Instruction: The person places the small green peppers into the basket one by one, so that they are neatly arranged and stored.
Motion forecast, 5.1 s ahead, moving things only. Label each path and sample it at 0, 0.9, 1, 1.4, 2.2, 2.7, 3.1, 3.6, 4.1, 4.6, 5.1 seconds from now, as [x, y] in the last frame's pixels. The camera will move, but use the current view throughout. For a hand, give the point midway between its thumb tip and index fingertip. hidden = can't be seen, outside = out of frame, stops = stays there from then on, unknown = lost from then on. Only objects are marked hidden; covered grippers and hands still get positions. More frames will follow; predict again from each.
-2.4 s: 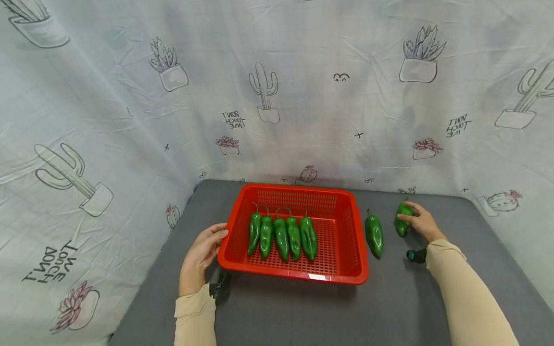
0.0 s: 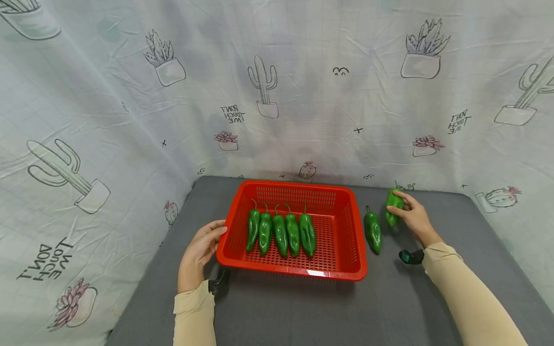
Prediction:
light green pepper: [393, 208] [380, 196] [378, 196] [370, 193] [345, 192] [330, 199] [324, 203] [320, 208] [319, 213] [319, 216] [321, 218]
right hand: [392, 199] [377, 188] [375, 187] [366, 186] [341, 184] [325, 191] [319, 194] [314, 200] [312, 206] [313, 210] [314, 213]

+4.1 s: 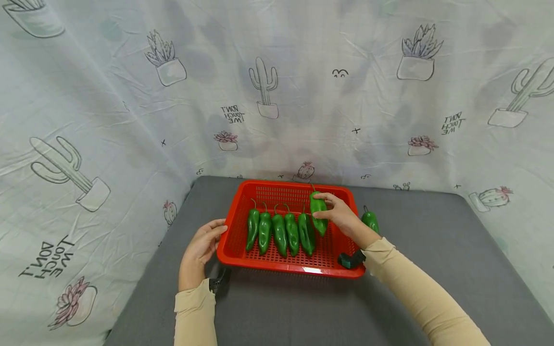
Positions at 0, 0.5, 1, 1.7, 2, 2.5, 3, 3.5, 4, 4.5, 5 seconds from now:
light green pepper: [319, 212] [318, 215] [320, 218] [319, 227] [320, 230] [322, 233] stops
right hand: [312, 206] [312, 209] [313, 213] [312, 223] [313, 225] [314, 230] [315, 233] [313, 234] [311, 234] [310, 230] [317, 211]

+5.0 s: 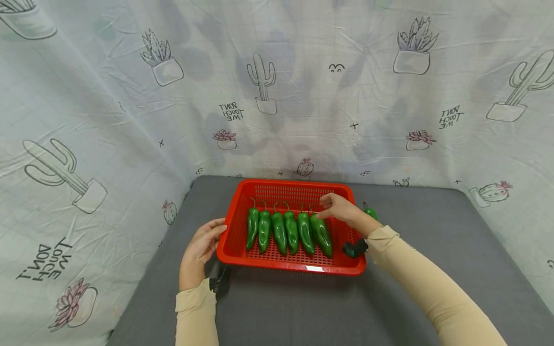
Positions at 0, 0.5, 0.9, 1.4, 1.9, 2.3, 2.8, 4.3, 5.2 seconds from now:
dark green pepper: [370, 217] [370, 217] [370, 217] [370, 217] [370, 217] [371, 226] [371, 226] [375, 219] [368, 199]
right hand: [316, 208] [332, 194] [351, 189] [370, 199] [374, 212] [370, 216] [363, 216] [368, 208] [360, 187]

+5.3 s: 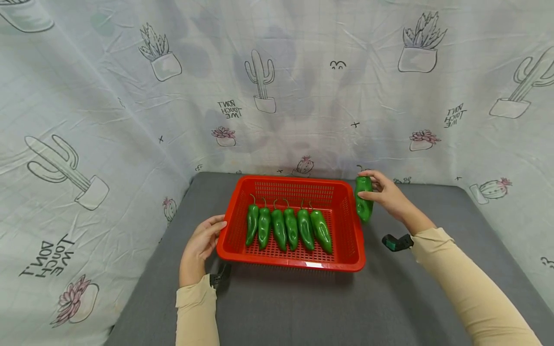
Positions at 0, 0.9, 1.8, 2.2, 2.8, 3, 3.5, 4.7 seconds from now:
dark green pepper: [364, 198] [336, 203] [332, 215] [332, 222] [334, 228] stops
right hand: [357, 184] [328, 191] [322, 205] [321, 211] stops

